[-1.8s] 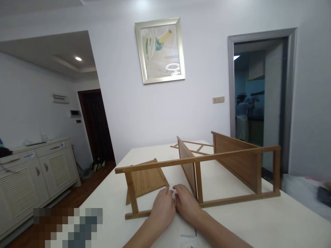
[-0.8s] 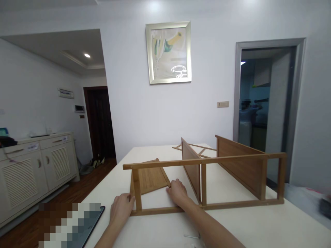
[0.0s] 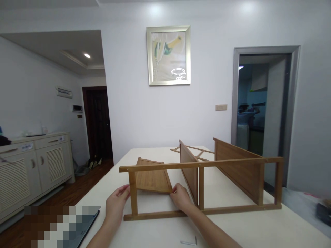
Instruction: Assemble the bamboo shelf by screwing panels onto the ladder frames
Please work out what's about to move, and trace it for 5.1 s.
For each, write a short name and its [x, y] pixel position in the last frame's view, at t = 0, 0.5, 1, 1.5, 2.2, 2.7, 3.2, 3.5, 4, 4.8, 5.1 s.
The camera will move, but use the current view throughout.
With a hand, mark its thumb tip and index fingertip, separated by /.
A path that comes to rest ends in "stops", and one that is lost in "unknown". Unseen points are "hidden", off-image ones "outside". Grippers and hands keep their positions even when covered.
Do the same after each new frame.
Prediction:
small bamboo shelf panel: [151, 177] [156, 170] [165, 170] [171, 171] [170, 173] [170, 172] [169, 174] stops
bamboo ladder frame with two attached panels: [201, 187] [201, 187] [201, 187] [210, 189] [212, 190] [212, 190] [213, 190] [212, 190] [207, 190] stops
left hand: [131, 187]/[128, 184] [141, 170]/[139, 166] [140, 172]/[143, 172] [137, 173]/[145, 181] [138, 171]/[143, 190] [138, 171]/[143, 189] [140, 175]/[143, 189] [140, 174]/[143, 189] [139, 173]/[142, 188] [139, 176]/[142, 187] [141, 177]/[144, 187]
right hand: [175, 194]/[173, 190] [164, 196]/[169, 192] [173, 198]/[170, 192] [176, 202]/[174, 197] [176, 204]/[174, 199] [174, 203]/[173, 199] [174, 204]/[173, 199] [174, 203]/[173, 198] [169, 199]/[174, 204] [171, 200]/[173, 203] [170, 200]/[171, 204]

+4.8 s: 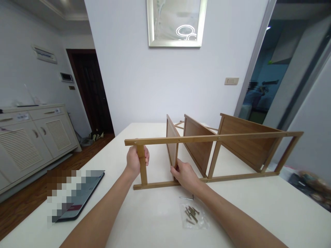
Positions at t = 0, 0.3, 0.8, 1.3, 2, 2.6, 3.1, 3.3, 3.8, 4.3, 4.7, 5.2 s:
small bamboo shelf panel: [172, 144] [170, 144] [165, 147] [149, 150] [146, 146] [141, 144] [141, 144] [141, 144] [144, 142] [145, 142] [153, 142] [153, 141]
bamboo ladder frame with two attached panels: [214, 158] [215, 159] [216, 159] [216, 160] [217, 161] [217, 161] [217, 161] [217, 161] [220, 162] [221, 162] [220, 160] [216, 152]
right hand: [173, 167]/[175, 170] [171, 167]/[173, 170] [163, 168]/[164, 170] [150, 170]/[148, 168] [151, 174]/[145, 170] [149, 178]/[141, 171] [148, 180]/[140, 172] [149, 180]/[140, 172] [149, 184]/[146, 173] [220, 181]/[219, 175] [219, 179]/[218, 175] [213, 166]/[215, 169]

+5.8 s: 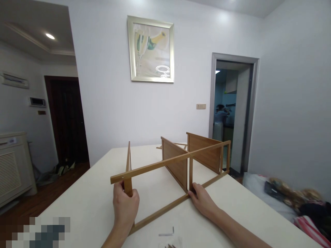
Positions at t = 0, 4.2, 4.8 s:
small bamboo shelf panel: [128, 172] [138, 163] [135, 161]
left hand: [131, 188]/[127, 183] [133, 183]/[129, 177] [133, 179]/[130, 173]
right hand: [190, 190]/[193, 193] [233, 173]/[237, 168] [225, 161]/[227, 162]

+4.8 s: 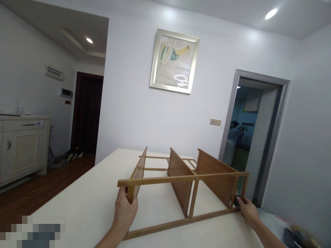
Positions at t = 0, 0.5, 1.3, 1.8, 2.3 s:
small bamboo shelf panel: [138, 174] [135, 179] [129, 181] [124, 184] [123, 185]
bamboo ladder frame with two attached panels: [193, 198] [197, 206] [197, 213] [196, 214] [194, 216]
left hand: [132, 194]/[130, 186] [130, 202]/[128, 189] [131, 206]/[127, 199] [132, 209]/[123, 206] [132, 208]/[123, 207]

